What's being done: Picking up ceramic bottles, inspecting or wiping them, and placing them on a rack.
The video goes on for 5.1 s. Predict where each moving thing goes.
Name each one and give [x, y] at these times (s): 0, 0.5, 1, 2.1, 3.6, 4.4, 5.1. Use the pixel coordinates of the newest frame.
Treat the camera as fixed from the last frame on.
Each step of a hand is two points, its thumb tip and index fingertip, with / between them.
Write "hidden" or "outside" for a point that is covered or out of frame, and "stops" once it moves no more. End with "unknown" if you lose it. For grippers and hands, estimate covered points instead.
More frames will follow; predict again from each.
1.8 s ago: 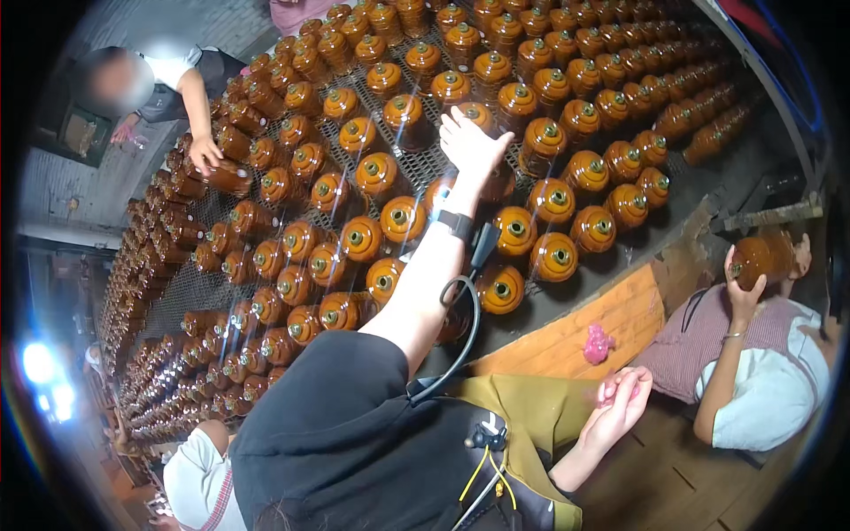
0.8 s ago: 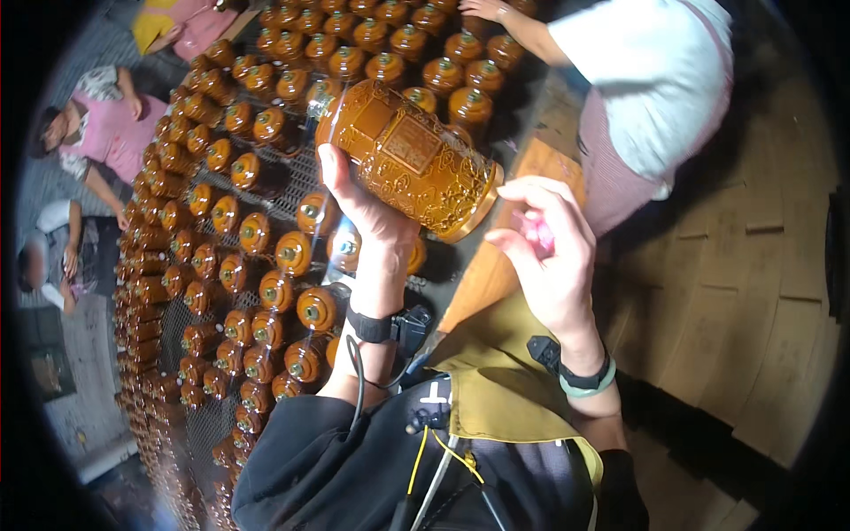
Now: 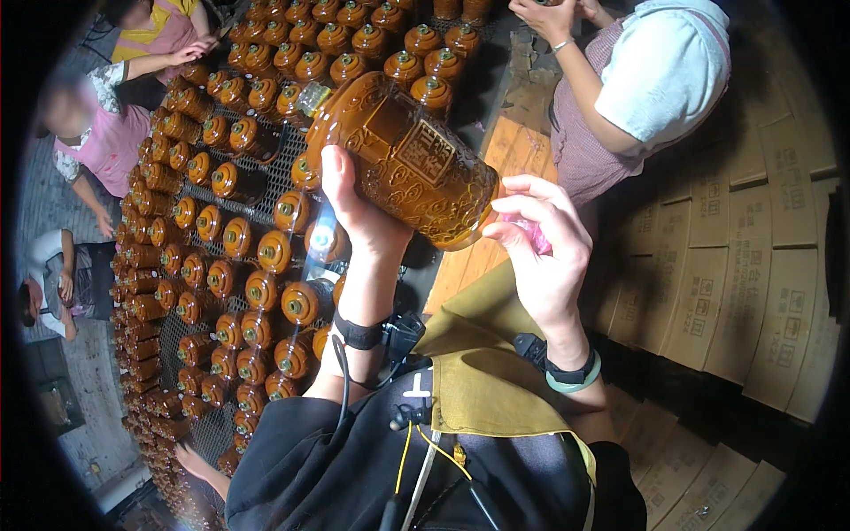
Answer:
amber embossed ceramic bottle: [402, 159] [399, 158] [405, 155] [290, 122] hidden hidden hidden
amber embossed ceramic bottle: hidden hidden hidden hidden [301, 107] [437, 124] [438, 128]
small wad of pink film: [534, 236] [531, 233] hidden [613, 201] [544, 210] [551, 191] [556, 211]
left hand: [318, 155]/[347, 117] [323, 152]/[352, 112] [353, 119]/[368, 98] [282, 109]/[251, 110] [324, 104]/[284, 107] [347, 103]/[389, 75] [360, 113]/[384, 85]
right hand: [497, 222]/[504, 209] [496, 222]/[502, 211] [495, 213]/[492, 204] [638, 158]/[625, 160] [522, 205]/[525, 201] [514, 181]/[524, 163] [520, 193]/[527, 185]

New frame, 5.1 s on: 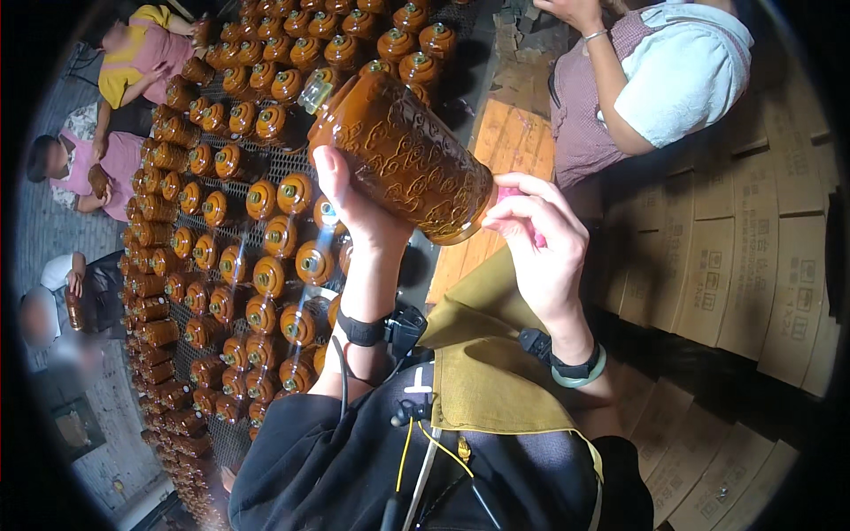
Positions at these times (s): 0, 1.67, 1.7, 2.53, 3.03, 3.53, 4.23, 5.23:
amber embossed ceramic bottle: [400, 154] [391, 145] [392, 145] [397, 141] [395, 130] [392, 126] [253, 121] hidden
small wad of pink film: [537, 235] [534, 215] [533, 213] [529, 205] [526, 200] [554, 201] [582, 202] [555, 204]
left hand: [310, 154]/[339, 112] [307, 149]/[324, 113] [306, 148]/[323, 113] [320, 130]/[342, 102] [345, 124]/[350, 107] [303, 112]/[346, 86] [272, 111]/[235, 121] [374, 105]/[338, 92]
right hand: [496, 217]/[502, 208] [493, 201]/[499, 188] [494, 199]/[498, 187] [500, 184]/[493, 173] [495, 186]/[495, 186] [548, 139]/[540, 129] [590, 166]/[583, 151] [551, 202]/[556, 192]

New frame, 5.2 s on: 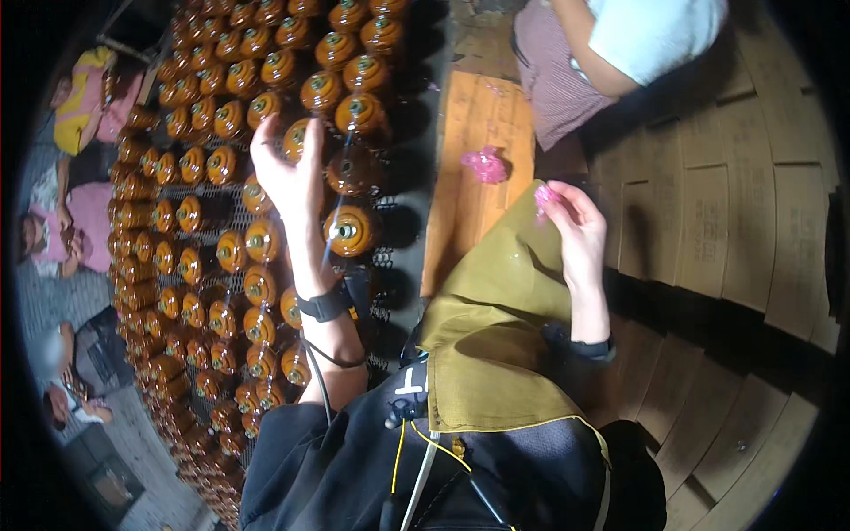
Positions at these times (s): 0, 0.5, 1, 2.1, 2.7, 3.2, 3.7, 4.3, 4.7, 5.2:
small wad of pink film: [546, 199] [490, 161] hidden hidden hidden hidden hidden hidden hidden hidden
left hand: [314, 125]/[271, 120] [458, 200]/[436, 180] [520, 208]/[509, 186] [556, 189]/[561, 191] [546, 176]/[551, 182] [546, 178]/[542, 178] [550, 187]/[545, 178] [590, 249]/[598, 240] stops
right hand: [541, 199]/[545, 185] [497, 162]/[492, 158] [583, 248]/[593, 241] [602, 289]/[603, 289] [622, 302]/[623, 300] [612, 301]/[614, 299] [595, 295]/[606, 295] [590, 294]/[601, 297] [586, 296]/[600, 296] [597, 292]/[603, 293]

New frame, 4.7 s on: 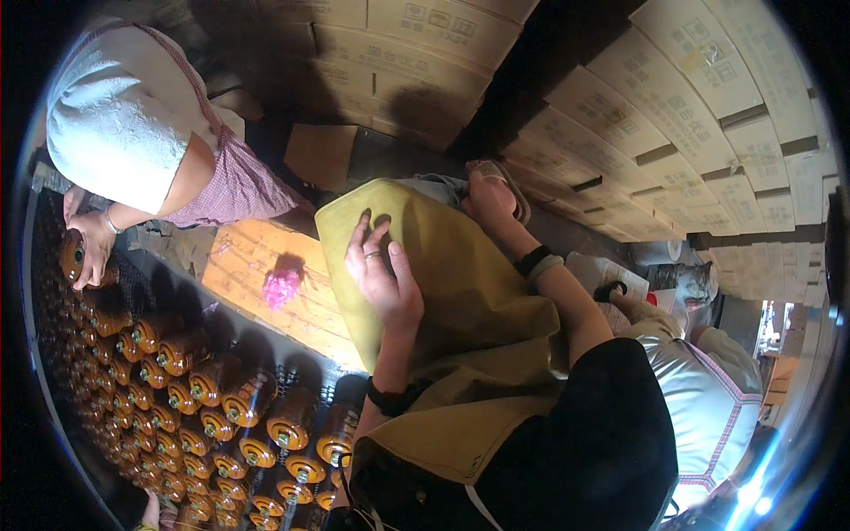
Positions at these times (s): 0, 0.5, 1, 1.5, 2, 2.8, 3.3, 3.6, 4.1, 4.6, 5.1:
left hand: [389, 245]/[387, 226] [387, 242]/[387, 222] [392, 239]/[394, 221] [328, 238]/[344, 223] [247, 249]/[266, 245] [425, 525]/[426, 517] [441, 525]/[430, 505] [387, 528]/[395, 505] [406, 486]/[398, 469] [387, 439]/[385, 409] [390, 409]/[379, 377]
right hand: [467, 202]/[473, 184] [465, 193]/[470, 185] [496, 160]/[495, 153] [450, 129]/[432, 127] [424, 519]/outside [368, 443]/[364, 452] [376, 446]/[387, 443] [364, 415]/[365, 421] [327, 482]/[299, 491] [360, 482]/[346, 494] [364, 493]/[357, 503]

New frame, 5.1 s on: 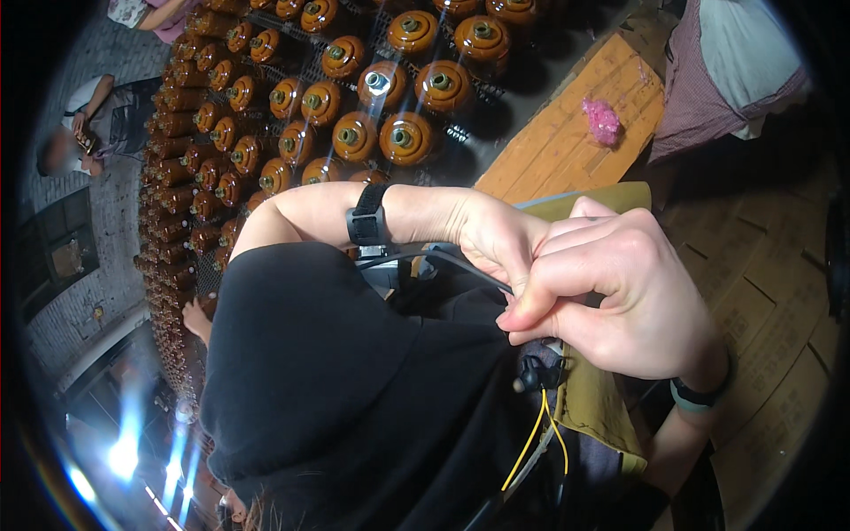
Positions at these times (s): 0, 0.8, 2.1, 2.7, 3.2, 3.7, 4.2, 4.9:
amber embossed ceramic bottle: hidden hidden outside [567, 35] [560, 36] [557, 32] stops
left hand: [537, 306]/[562, 297] [549, 181]/[564, 189] outside outside outside outside outside outside
right hand: [527, 323]/[525, 321] [540, 184]/[492, 167] [592, 85]/[603, 54] [606, 144]/[645, 128] [603, 148]/[643, 124] [629, 137]/[646, 131] [637, 129]/[649, 118] [635, 127]/[649, 121]

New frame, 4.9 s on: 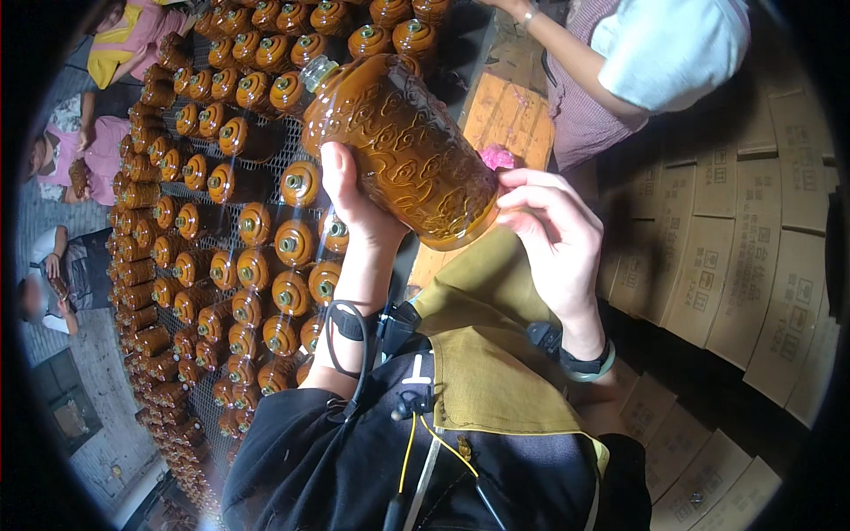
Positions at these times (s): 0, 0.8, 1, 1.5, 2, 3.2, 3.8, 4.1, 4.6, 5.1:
amber embossed ceramic bottle: [401, 150] [403, 127] [400, 122] [404, 119] [423, 105] [267, 149] [240, 143] [233, 141] [233, 141] hidden
amber embossed ceramic bottle: hidden hidden hidden hidden hidden hidden hidden [266, 160] [291, 94] [277, 65]
left hand: [331, 149]/[353, 110] [328, 134]/[357, 86] [329, 129]/[354, 80] [328, 95]/[364, 69] [360, 77]/[381, 58] [229, 129]/[271, 86] [262, 141]/[226, 137] [283, 163]/[245, 157] [314, 93]/[269, 88] [240, 75]/[241, 63]
right hand: [506, 214]/[515, 203] [499, 198]/[510, 175] [502, 192]/[512, 175] [512, 170]/[514, 155] [491, 211]/[488, 211] [511, 192]/[510, 197] [541, 197]/[543, 206] [539, 187]/[539, 194] [551, 180]/[544, 191] [529, 164]/[512, 167]

